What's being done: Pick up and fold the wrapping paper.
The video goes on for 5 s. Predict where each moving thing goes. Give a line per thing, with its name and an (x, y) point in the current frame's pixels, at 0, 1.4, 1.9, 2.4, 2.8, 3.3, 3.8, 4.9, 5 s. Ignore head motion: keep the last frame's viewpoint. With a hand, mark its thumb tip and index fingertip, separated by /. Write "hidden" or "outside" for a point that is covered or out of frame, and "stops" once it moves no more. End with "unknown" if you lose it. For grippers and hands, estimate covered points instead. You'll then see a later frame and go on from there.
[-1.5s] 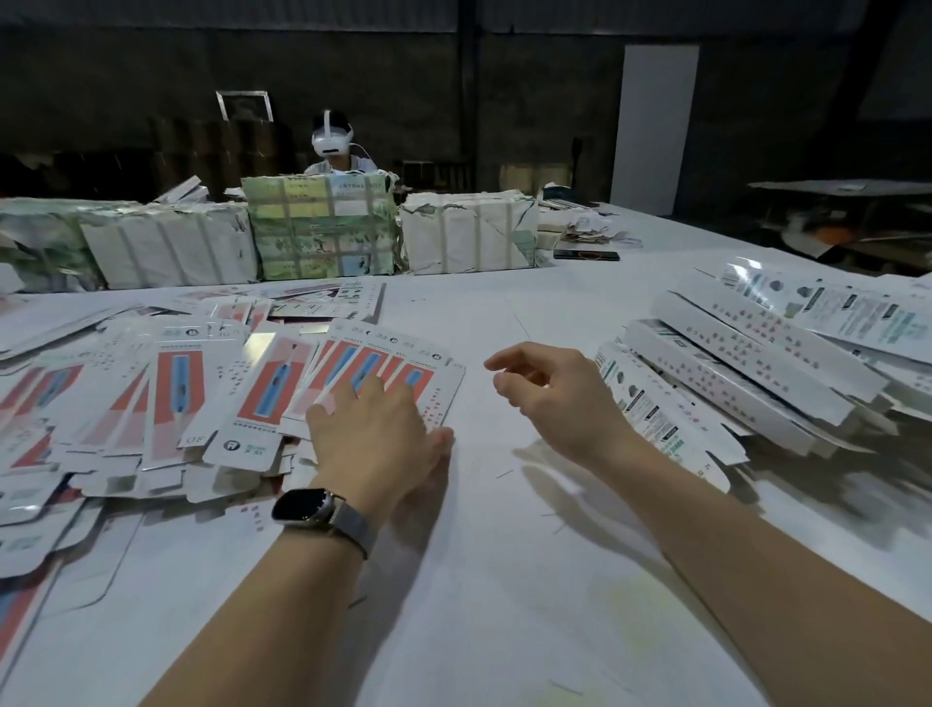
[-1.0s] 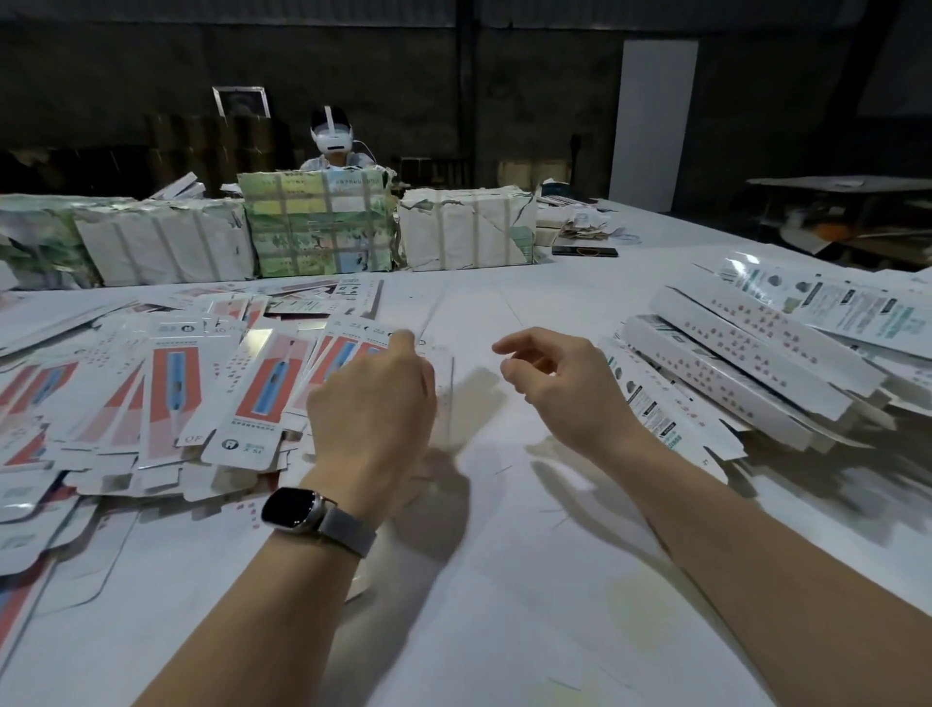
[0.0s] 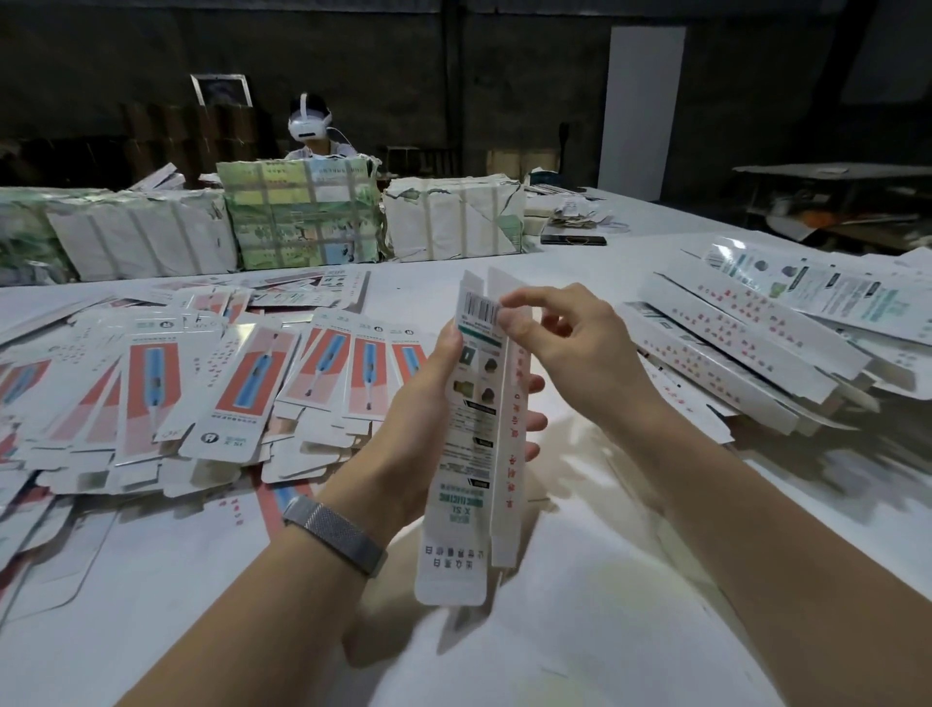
white printed toothbrush carton: (475, 437) (468, 449) (483, 459) (500, 465) (500, 480) (507, 490) (499, 493) (506, 457) (514, 428)
left hand: (454, 331)/(522, 350) (487, 332)/(483, 281) (471, 320)/(482, 297) (492, 333)/(470, 280) (498, 339)/(470, 282) (520, 349)/(502, 286) (513, 348)/(510, 293) (468, 309)/(480, 273) (461, 316)/(451, 249)
right hand: (499, 307)/(501, 302) (517, 323)/(531, 296) (516, 323)/(531, 294) (531, 333)/(517, 264) (530, 314)/(515, 321) (531, 308)/(522, 318) (533, 310)/(527, 325) (548, 273)/(492, 272) (523, 291)/(497, 257)

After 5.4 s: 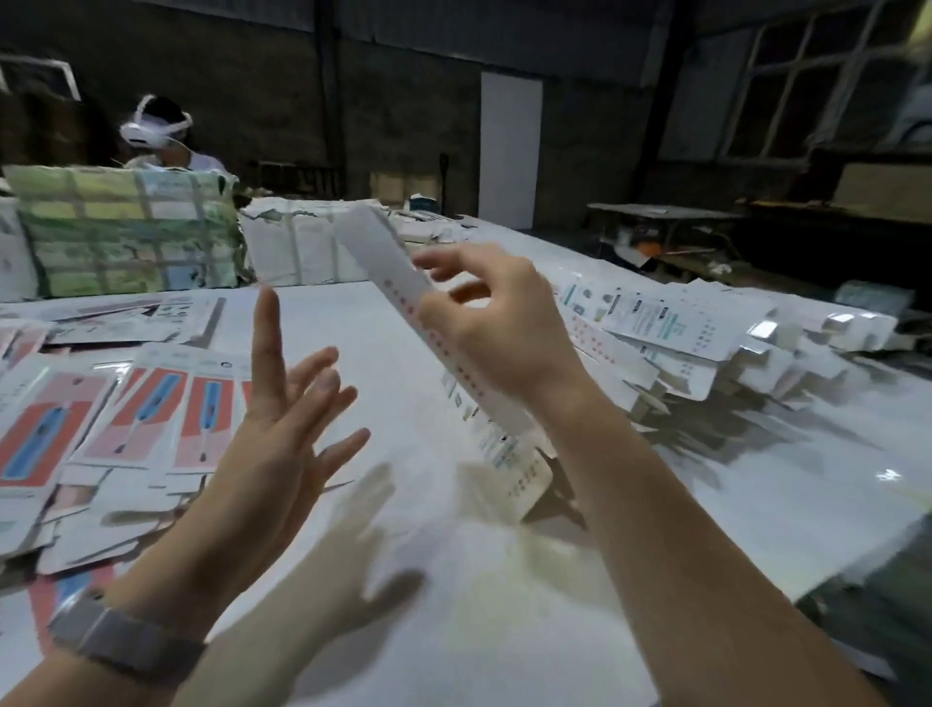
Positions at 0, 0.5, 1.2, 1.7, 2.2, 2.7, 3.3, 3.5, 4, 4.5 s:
white printed toothbrush carton: (430, 321) (572, 269) (604, 334) stops
white printed toothbrush carton: hidden hidden (277, 411) (277, 405) (323, 430) (367, 393) (337, 443) (336, 445) (329, 476) (346, 484)
left hand: (336, 372)/(264, 282) (351, 411)/(370, 403) (311, 436)/(244, 426) (314, 453)/(315, 411) (307, 431)/(271, 383) (358, 428)/(374, 340) (354, 410)/(356, 352) (347, 417)/(369, 365) (319, 362)/(389, 390) (339, 371)/(312, 318)
right hand: (408, 290)/(403, 254) (568, 269)/(558, 250) (338, 415)/(318, 415) (339, 409)/(322, 386) (340, 389)/(336, 357) (379, 319)/(401, 276) (374, 329)/(383, 267) (370, 337)/(355, 280) (355, 319)/(375, 346) (377, 316)/(395, 317)

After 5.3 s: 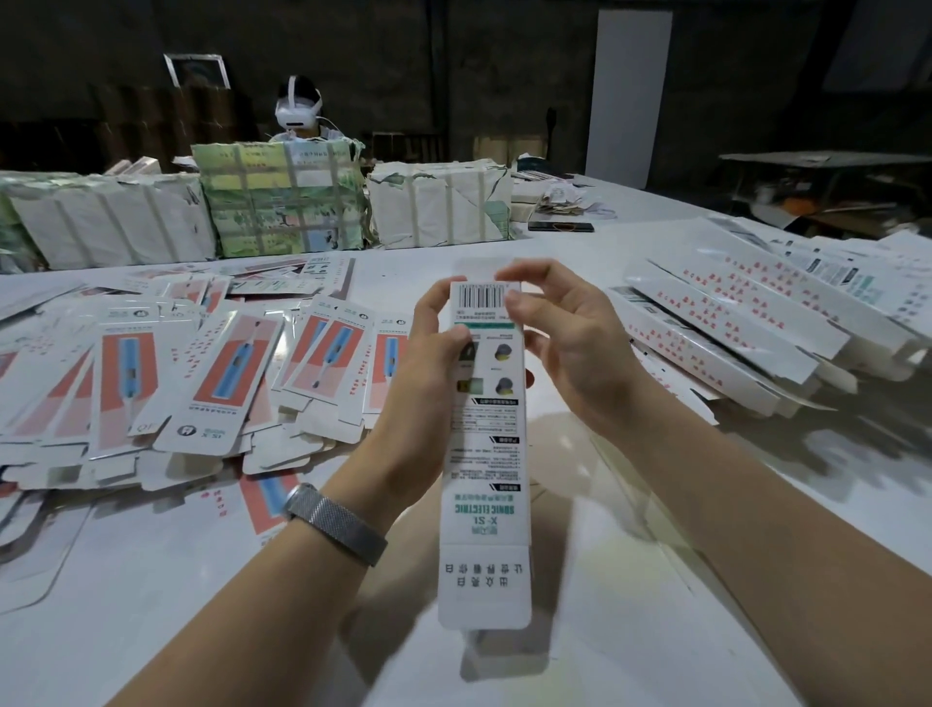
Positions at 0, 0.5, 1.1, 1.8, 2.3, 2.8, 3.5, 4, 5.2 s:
white printed toothbrush carton: (485, 449) (500, 472) (499, 479) (484, 484) (479, 476) (486, 460) (514, 401) (778, 178) (790, 236)
left hand: (460, 324)/(477, 280) (501, 328)/(482, 261) (516, 342)/(498, 265) (506, 341)/(508, 283) (492, 332)/(494, 293) (484, 317)/(483, 281) (427, 292)/(414, 254) (441, 308)/(461, 280) (429, 414)/(403, 352)
right hand: (505, 296)/(500, 286) (522, 280)/(514, 313) (524, 301)/(502, 303) (531, 301)/(512, 308) (520, 280)/(491, 305) (519, 275)/(482, 277) (457, 350)/(455, 305) (760, 205)/(757, 149) (470, 353)/(453, 352)

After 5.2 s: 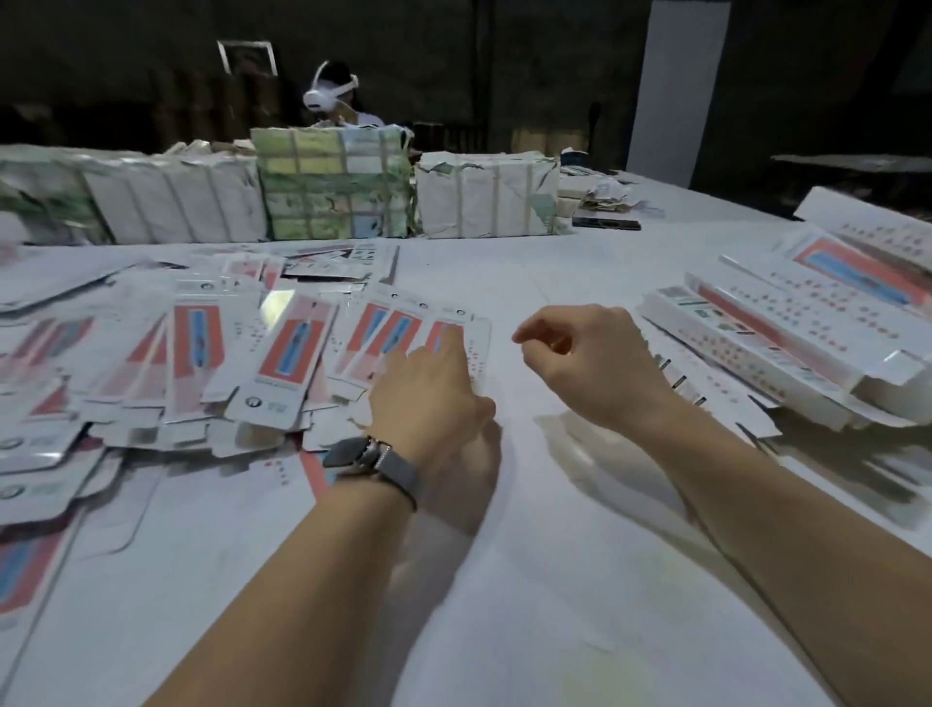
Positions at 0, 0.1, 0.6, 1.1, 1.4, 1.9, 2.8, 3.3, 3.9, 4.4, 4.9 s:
white printed toothbrush carton: (451, 347) (451, 347) (440, 352) (569, 232) (606, 275) (533, 357) (516, 409) (547, 427) (562, 446) (569, 453) (559, 464)
left hand: (479, 403)/(454, 340) (474, 405)/(449, 333) (450, 409)/(418, 339) (500, 346)/(529, 263) (632, 404)/(607, 291) (529, 320)/(543, 250) (518, 272)/(591, 337) (552, 288)/(552, 266) (528, 287)/(549, 284) (546, 288)/(561, 283) (561, 300)/(544, 276)
right hand: (526, 345)/(509, 343) (533, 341)/(516, 343) (540, 342)/(521, 345) (553, 264)/(579, 226) (599, 289)/(589, 245) (534, 312)/(582, 208) (544, 292)/(568, 288) (589, 256)/(621, 273) (582, 270)/(554, 287) (582, 276)/(565, 278) (601, 262)/(594, 296)

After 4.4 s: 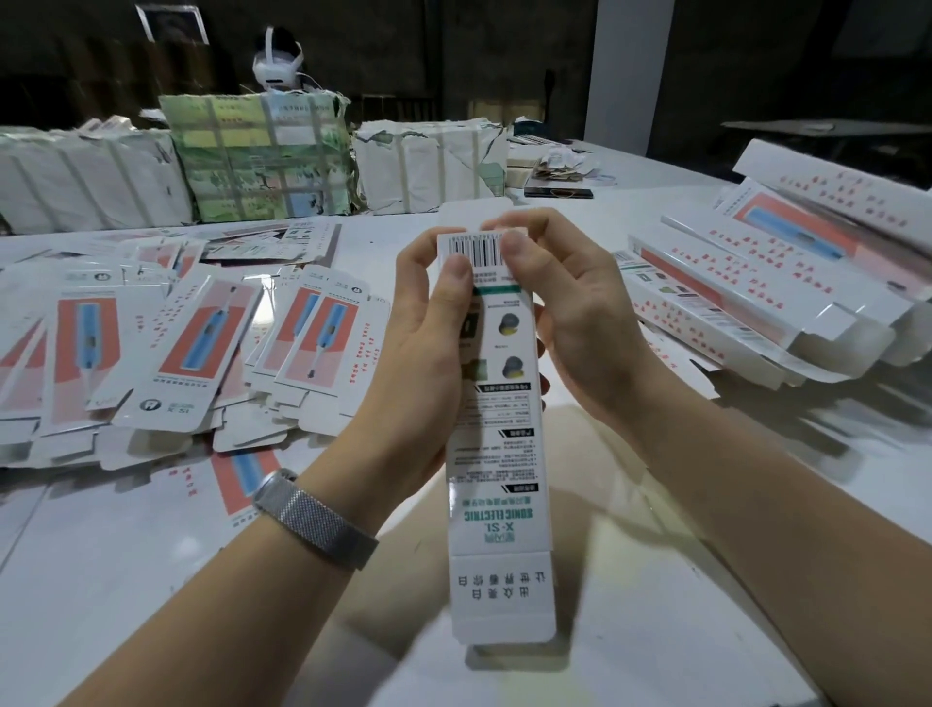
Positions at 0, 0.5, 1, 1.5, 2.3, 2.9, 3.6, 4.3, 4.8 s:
white printed toothbrush carton: (497, 434) (489, 447) (488, 457) (474, 467) (454, 459) (477, 403) (736, 154) hidden hidden
left hand: (464, 254)/(483, 247) (481, 266)/(467, 242) (503, 278)/(486, 203) (510, 302)/(503, 219) (476, 286)/(494, 256) (423, 245)/(422, 221) (425, 232)/(434, 212) (417, 350)/(383, 304) (384, 339)/(368, 346)
right hand: (505, 239)/(488, 242) (525, 222)/(520, 261) (513, 251)/(509, 261) (517, 258)/(522, 277) (535, 252)/(494, 264) (502, 236)/(475, 202) (754, 184)/(735, 158) (459, 248)/(447, 255) (459, 302)/(437, 307)

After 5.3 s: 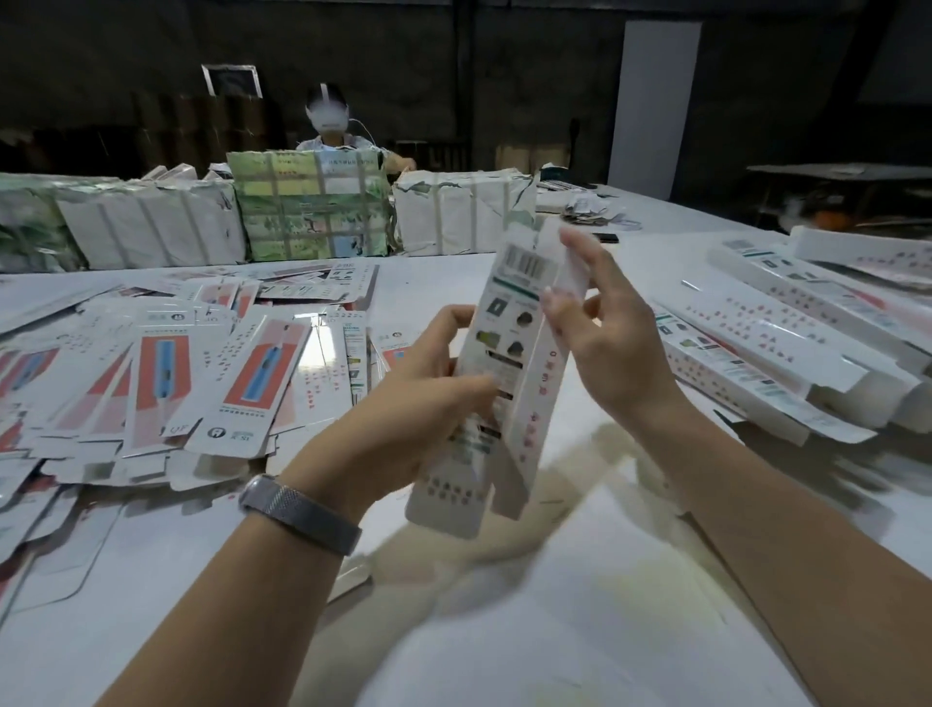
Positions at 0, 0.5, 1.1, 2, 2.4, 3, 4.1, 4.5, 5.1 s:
white printed toothbrush carton: (502, 376) (483, 422) (510, 439) (511, 461) (509, 469) (499, 496) (525, 444) (625, 436) (744, 407)
left hand: (490, 398)/(513, 333) (469, 310)/(548, 340) (508, 335)/(485, 284) (488, 324)/(498, 293) (502, 330)/(473, 272) (515, 342)/(513, 281) (470, 303)/(473, 273) (479, 341)/(487, 316) (473, 417)/(445, 392)
right hand: (548, 280)/(552, 230) (521, 304)/(518, 287) (548, 282)/(569, 282) (518, 321)/(511, 310) (541, 301)/(535, 302) (545, 300)/(547, 325) (469, 358)/(490, 282) (562, 387)/(565, 352) (565, 360)/(554, 344)

